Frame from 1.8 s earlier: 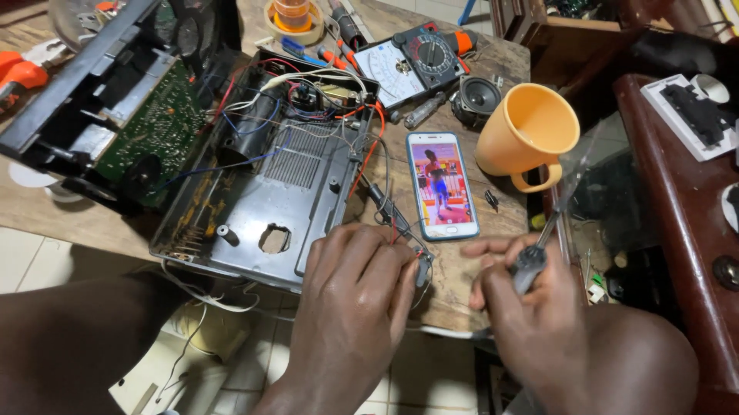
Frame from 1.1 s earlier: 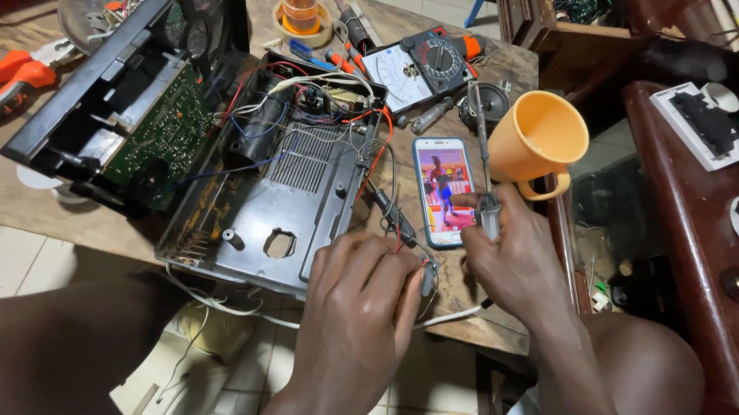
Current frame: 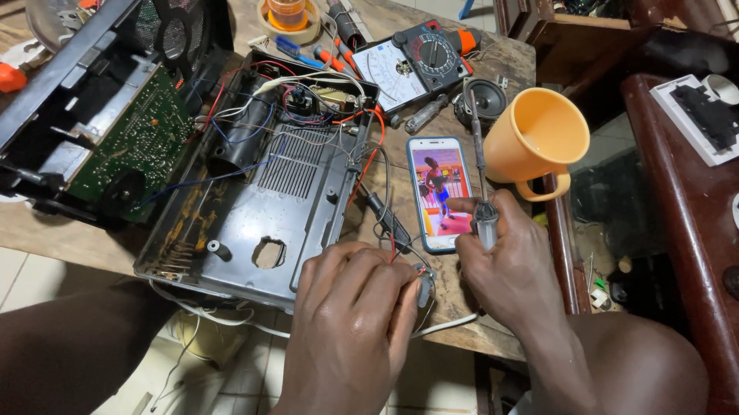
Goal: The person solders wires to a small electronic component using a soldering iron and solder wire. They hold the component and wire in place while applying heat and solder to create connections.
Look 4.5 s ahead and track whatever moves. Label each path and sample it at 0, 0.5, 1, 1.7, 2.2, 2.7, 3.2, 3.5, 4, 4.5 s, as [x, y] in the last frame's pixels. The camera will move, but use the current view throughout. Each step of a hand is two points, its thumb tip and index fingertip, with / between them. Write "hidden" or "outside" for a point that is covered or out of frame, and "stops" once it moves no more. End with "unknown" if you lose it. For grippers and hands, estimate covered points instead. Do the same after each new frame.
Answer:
soldering iron with grey handle: [485, 210] [495, 209] [490, 202] [535, 257] [496, 316] [512, 332] [525, 336] [530, 323] [513, 324] [506, 323]
right hand: [465, 232]/[455, 206] [475, 234]/[464, 206] [472, 232]/[466, 195] [525, 285]/[496, 282] [490, 342]/[475, 361] [498, 360]/[512, 395] [520, 363]/[514, 375] [531, 352]/[511, 318] [518, 357]/[509, 318] [511, 356]/[502, 323]

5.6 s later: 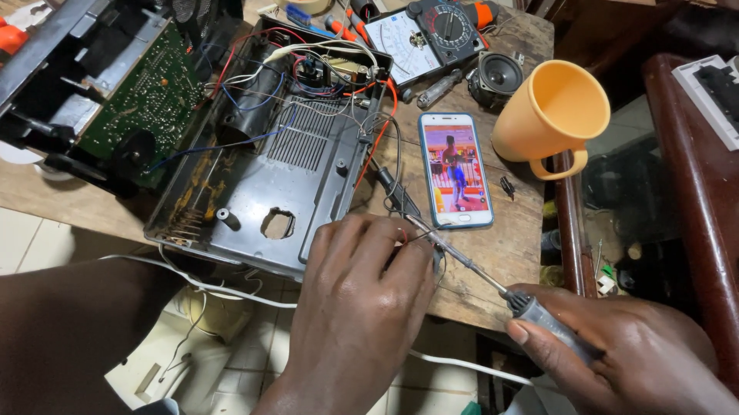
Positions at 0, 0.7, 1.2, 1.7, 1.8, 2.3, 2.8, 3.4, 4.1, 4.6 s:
soldering iron with grey handle: [516, 300] [518, 300] [519, 301] [519, 301] [519, 301] [519, 301] [518, 299] [529, 296] [527, 291] [515, 255]
short thin red wire: [401, 236] [400, 235] [403, 233] [401, 231] [401, 230] [401, 228] [398, 225] [390, 223] [386, 221] [381, 215]
left hand: [427, 255]/[422, 258] [426, 254]/[419, 262] [425, 255]/[420, 256] [426, 254]/[416, 264] [426, 254]/[415, 267] [423, 253]/[414, 266] [425, 251]/[411, 268] [427, 248]/[412, 262] [426, 253]/[418, 259] [429, 255]/[424, 250]
right hand: [523, 335]/[517, 292] [525, 334]/[516, 291] [526, 335]/[516, 291] [524, 335]/[515, 291] [524, 336]/[515, 291] [525, 339]/[514, 290] [526, 338]/[514, 288] [531, 336]/[528, 288] [528, 329]/[530, 302] [502, 287]/[488, 272]

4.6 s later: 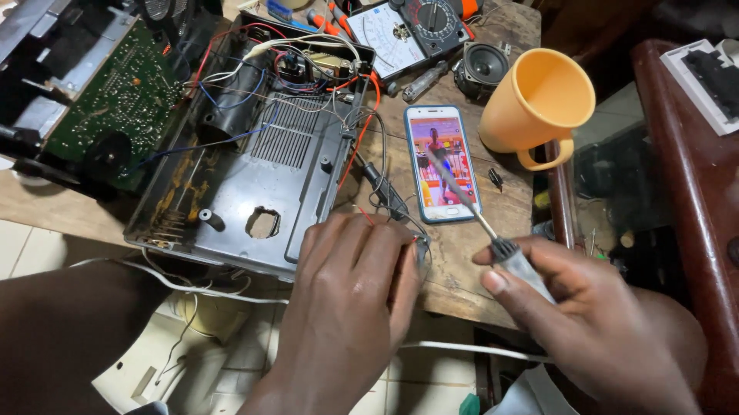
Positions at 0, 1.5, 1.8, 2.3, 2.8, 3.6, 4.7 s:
soldering iron with grey handle: [502, 248] [464, 218] [465, 218] [460, 233] [455, 240] [485, 263] [507, 268]
small black electronic component: [420, 247] [420, 253] [421, 254] [417, 268] [413, 274] [422, 256] [423, 259]
short thin red wire: [363, 211] [395, 242] [395, 245] [389, 268] [385, 270] [398, 256] [417, 246]
left hand: [412, 250]/[408, 246] [406, 244]/[407, 238] [408, 245]/[408, 236] [401, 265]/[399, 265] [401, 270]/[398, 271] [406, 255]/[417, 233] [439, 275]/[405, 253]
right hand: [490, 280]/[477, 266] [433, 249]/[435, 240] [430, 254]/[436, 239] [410, 286]/[429, 262] [410, 292]/[429, 268] [481, 281]/[456, 294] [515, 274]/[485, 294]

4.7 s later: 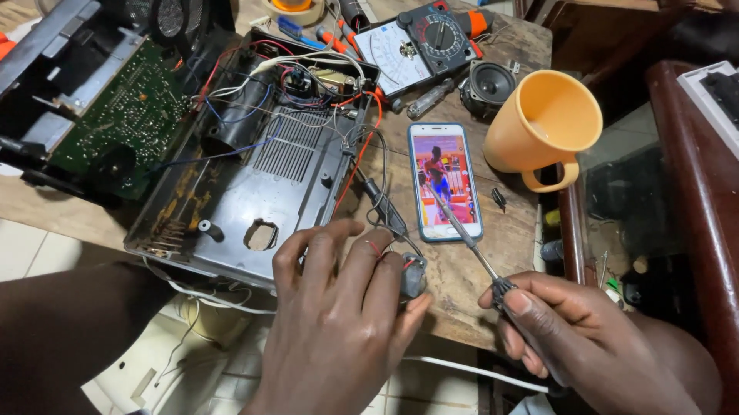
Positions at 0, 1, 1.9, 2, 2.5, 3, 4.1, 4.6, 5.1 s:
soldering iron with grey handle: [503, 289] [490, 304] [494, 306] [494, 306] [493, 301] [493, 295] [484, 299] [489, 297] [500, 276]
small black electronic component: [412, 278] [395, 258] [398, 261] [398, 261] [399, 265] [403, 262] [402, 265] [400, 266] [394, 268]
short thin red wire: [408, 264] [383, 251] [387, 255] [387, 254] [391, 262] [391, 259] [397, 265] [399, 264] [388, 249]
left hand: [428, 295]/[395, 271] [406, 274]/[378, 250] [402, 278]/[380, 260] [403, 279]/[380, 257] [404, 284]/[381, 260] [406, 279]/[391, 259] [405, 282]/[387, 263] [402, 285]/[385, 256] [421, 274]/[395, 249]
right hand: [511, 297]/[480, 315] [484, 326]/[494, 341] [488, 329]/[502, 338] [489, 330]/[503, 338] [490, 333]/[501, 328] [488, 320]/[502, 331] [477, 324]/[489, 335] [485, 321]/[496, 335] [492, 292]/[501, 315]

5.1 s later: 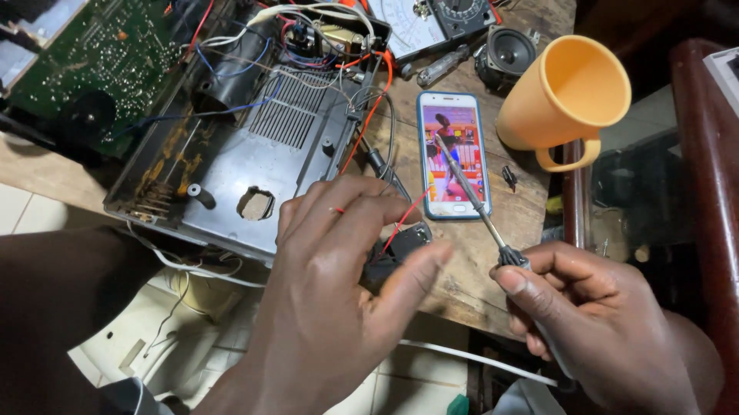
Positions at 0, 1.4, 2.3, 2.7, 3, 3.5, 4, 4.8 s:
soldering iron with grey handle: [512, 258] [554, 221] [538, 221] [537, 220] [522, 219] [520, 216] [502, 218] [489, 208]
small black electronic component: [409, 242] [418, 239] [413, 238] [413, 236] [418, 235] [424, 233] [421, 243] [418, 244]
short thin red wire: [403, 220] [463, 261] [451, 256] [450, 254] [441, 248] [442, 248] [416, 213] [421, 231]
left hand: [439, 249]/[411, 221] [442, 263]/[458, 259] [429, 265]/[447, 256] [433, 264]/[444, 255] [424, 259]/[438, 247] [431, 255]/[437, 250] [398, 220]/[417, 211] [406, 246]/[424, 226]
right hand: [502, 275]/[510, 298] [487, 257]/[506, 240] [469, 257]/[489, 239] [468, 257]/[487, 239] [459, 251]/[474, 233] [460, 249]/[472, 233] [447, 248]/[464, 239] [445, 237]/[452, 222]

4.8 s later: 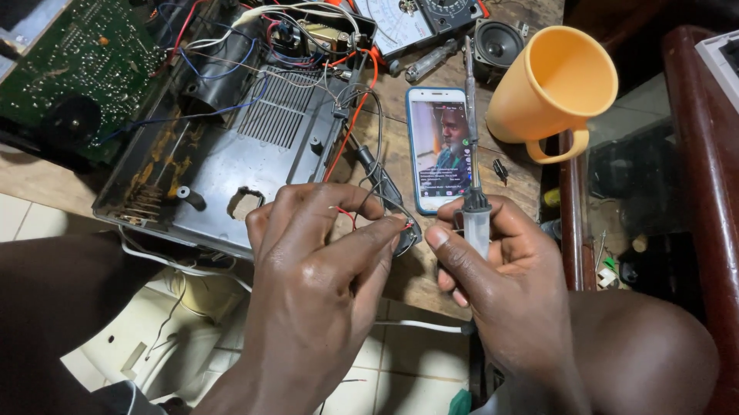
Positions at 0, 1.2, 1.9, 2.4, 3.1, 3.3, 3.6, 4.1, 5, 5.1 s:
soldering iron with grey handle: [476, 202] [457, 190] [457, 190] [455, 188] [498, 273] [490, 290] [472, 293] stops
short thin red wire: [405, 227] [402, 229] [383, 254] [376, 242] stops
left hand: [392, 242]/[408, 221] [389, 247]/[400, 232] [400, 242]/[399, 232] [394, 232]/[393, 228] [391, 231]/[392, 226] stops
right hand: [433, 232]/[440, 217] [416, 220]/[426, 215] [415, 220]/[423, 211] [415, 220]/[423, 209] [501, 289]/[494, 328] [487, 303]/[490, 341] [472, 314]/[485, 350] [473, 314]/[477, 343] [472, 315]/[472, 337] [473, 315]/[470, 335]

